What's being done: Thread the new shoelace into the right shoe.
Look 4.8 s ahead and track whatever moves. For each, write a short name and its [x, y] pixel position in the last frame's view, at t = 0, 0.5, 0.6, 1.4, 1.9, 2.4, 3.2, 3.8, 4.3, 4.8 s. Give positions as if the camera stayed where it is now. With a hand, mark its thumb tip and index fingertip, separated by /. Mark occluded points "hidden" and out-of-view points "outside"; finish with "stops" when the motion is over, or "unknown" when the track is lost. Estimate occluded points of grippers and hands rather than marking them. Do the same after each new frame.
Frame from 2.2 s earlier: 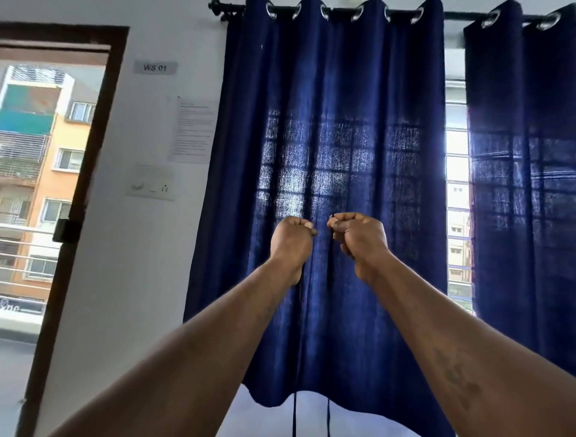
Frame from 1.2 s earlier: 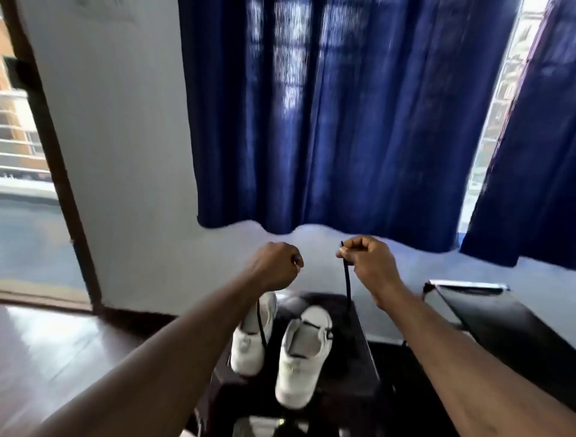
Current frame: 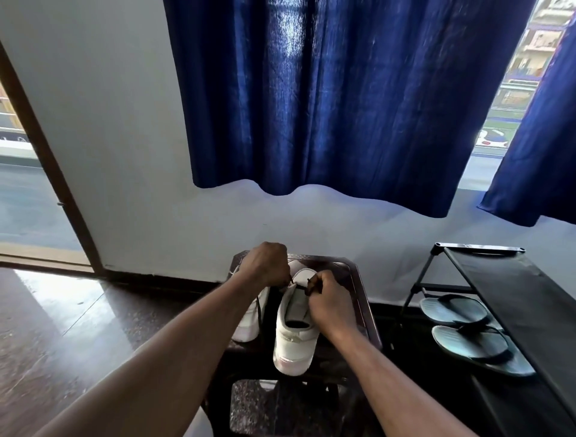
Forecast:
black shoelace: [300, 285] [302, 253] [305, 223] [341, 44] [330, 51] [328, 53] [331, 52] [320, 132] [300, 277] [302, 281]
left hand: [277, 265]/[278, 263] [286, 175]/[303, 162] [298, 122]/[308, 110] outside outside outside outside outside [292, 248]/[307, 243] [290, 271]/[294, 268]
right hand: [317, 294]/[310, 286] [332, 206]/[319, 197] [344, 151]/[332, 145] outside outside outside outside outside [319, 249]/[318, 249] [313, 287]/[308, 285]

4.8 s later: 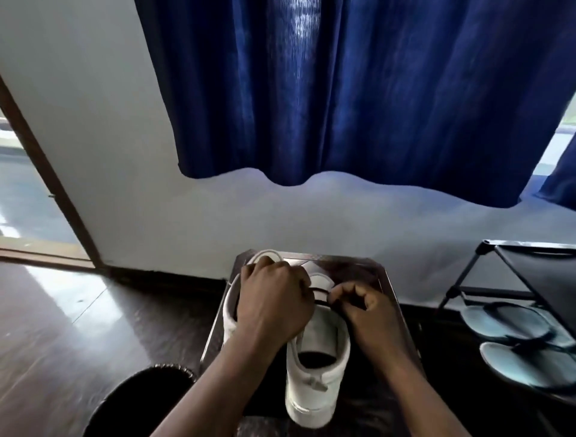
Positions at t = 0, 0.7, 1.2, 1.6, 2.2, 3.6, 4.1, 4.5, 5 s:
black shoelace: [320, 296] [313, 296] [317, 288] [325, 292] [298, 279] [302, 290] [306, 290] [317, 293] [316, 293]
white sneaker: [317, 351] [317, 351] [317, 351] [317, 351] [338, 365] [341, 364] [339, 365] [339, 367] [335, 367]
white sneaker: [239, 302] [239, 302] [239, 302] [239, 302] [239, 302] [271, 285] [259, 285] [257, 284] [238, 283]
left hand: [305, 283]/[310, 277] [291, 299]/[293, 303] [310, 269]/[298, 273] [326, 291]/[300, 295] [309, 305]/[305, 307] [270, 305]/[270, 273] [263, 300]/[281, 275] [250, 299]/[271, 277] [300, 306]/[305, 308]
right hand: [335, 303]/[329, 301] [336, 296]/[335, 301] [348, 288]/[346, 292] [360, 280]/[359, 281] [327, 301]/[330, 298] [317, 305]/[319, 302] [317, 305]/[319, 302] [317, 306]/[318, 302] [316, 310]/[321, 305]

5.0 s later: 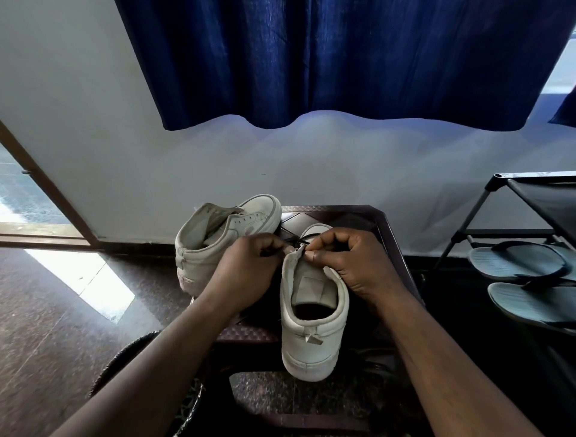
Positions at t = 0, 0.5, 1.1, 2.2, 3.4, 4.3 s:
left hand: [287, 256]/[293, 257] [291, 250]/[297, 253] [278, 258]/[291, 256] [264, 257]/[268, 256] [266, 260]/[268, 260] [284, 255]/[292, 258]
right hand: [305, 258]/[309, 252] [300, 260]/[311, 250] [303, 259]/[310, 250] [303, 261]/[310, 250] [304, 256]/[312, 247] [309, 249]/[316, 240]

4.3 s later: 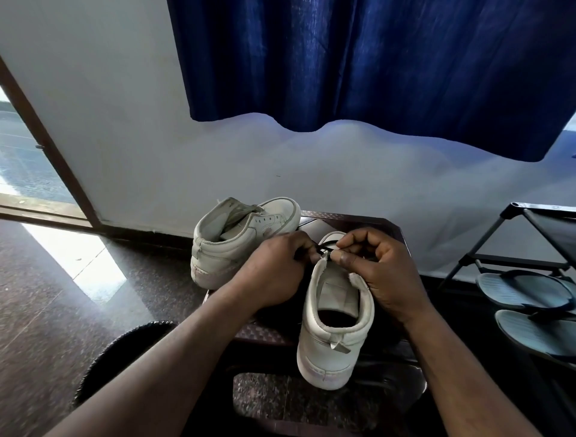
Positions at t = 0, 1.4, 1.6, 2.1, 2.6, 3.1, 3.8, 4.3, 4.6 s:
black shoelace: [327, 247] [338, 250] [338, 250] [338, 250] [335, 251] [331, 250] [328, 250] [329, 250] [333, 248]
left hand: [306, 259]/[316, 263] [305, 260]/[313, 264] [300, 253]/[306, 256] [308, 258]/[313, 263] [304, 259]/[314, 261] [302, 254]/[303, 257] [311, 257]/[310, 263] [304, 241]/[296, 248] [313, 246]/[313, 249]
right hand: [333, 256]/[341, 247] [372, 226]/[369, 218] [385, 221]/[384, 212] [376, 230]/[370, 221] [356, 240]/[354, 232] [351, 246]/[348, 241] [343, 256]/[341, 251] [347, 253]/[345, 248] [352, 245]/[349, 237]

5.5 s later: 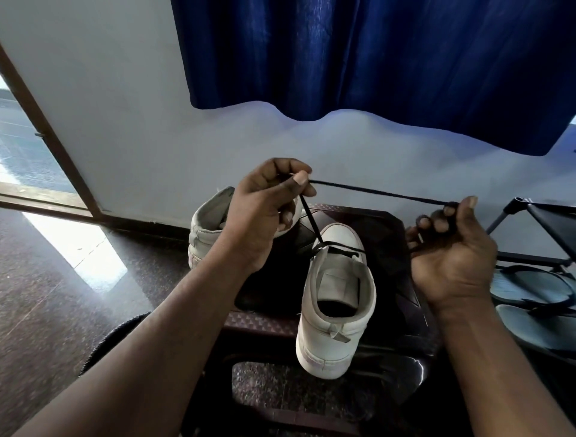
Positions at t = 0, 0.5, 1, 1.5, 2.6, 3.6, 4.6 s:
black shoelace: [347, 191] [365, 198] [341, 231] [346, 221] [346, 230] [360, 255] [359, 256]
white sneaker: [336, 304] [336, 304] [336, 304] [336, 304] [336, 304] [350, 312] [346, 312]
left hand: [303, 179]/[307, 175] [291, 196]/[302, 186] [333, 207]/[341, 197] [306, 219]/[304, 222] [349, 232]/[341, 240] [354, 253]/[345, 258] [355, 251]/[350, 260]
right hand: [467, 196]/[449, 213] [499, 200]/[498, 195] [369, 222]/[371, 213] [406, 210]/[413, 204] [353, 233]/[356, 232] [380, 256]/[365, 257] [363, 257]/[363, 260]

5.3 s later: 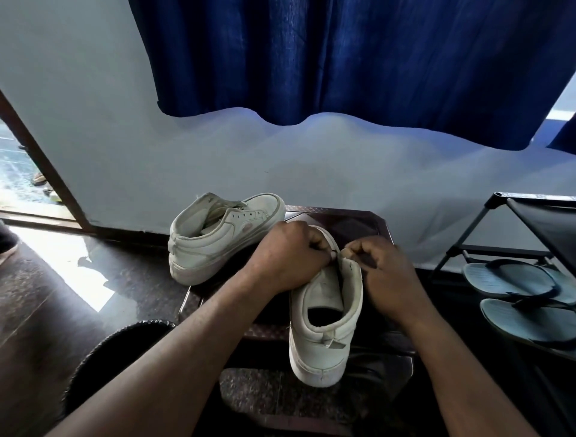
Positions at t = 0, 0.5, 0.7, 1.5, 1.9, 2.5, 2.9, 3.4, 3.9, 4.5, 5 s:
black shoelace: [340, 257] [341, 258] [340, 257] [338, 256] [333, 255] [309, 226] [311, 224] [319, 237] [327, 243] stops
left hand: [331, 252]/[324, 261] [332, 248]/[315, 259] [333, 250]/[319, 262] [331, 247]/[319, 256] [332, 238]/[321, 251] [290, 180]/[289, 197] [288, 184]/[295, 195] [319, 204]/[315, 219] [323, 208]/[316, 226] [328, 219]/[318, 237] [321, 224]/[317, 233]
right hand: [341, 252]/[345, 260] [361, 247]/[366, 245] [340, 254]/[344, 255] [382, 255]/[383, 259] [341, 260]/[346, 261] [359, 262]/[367, 269] [348, 259]/[342, 261] [348, 253]/[342, 253] [372, 261]/[372, 263] [357, 263]/[362, 269] [344, 259]/[347, 260]

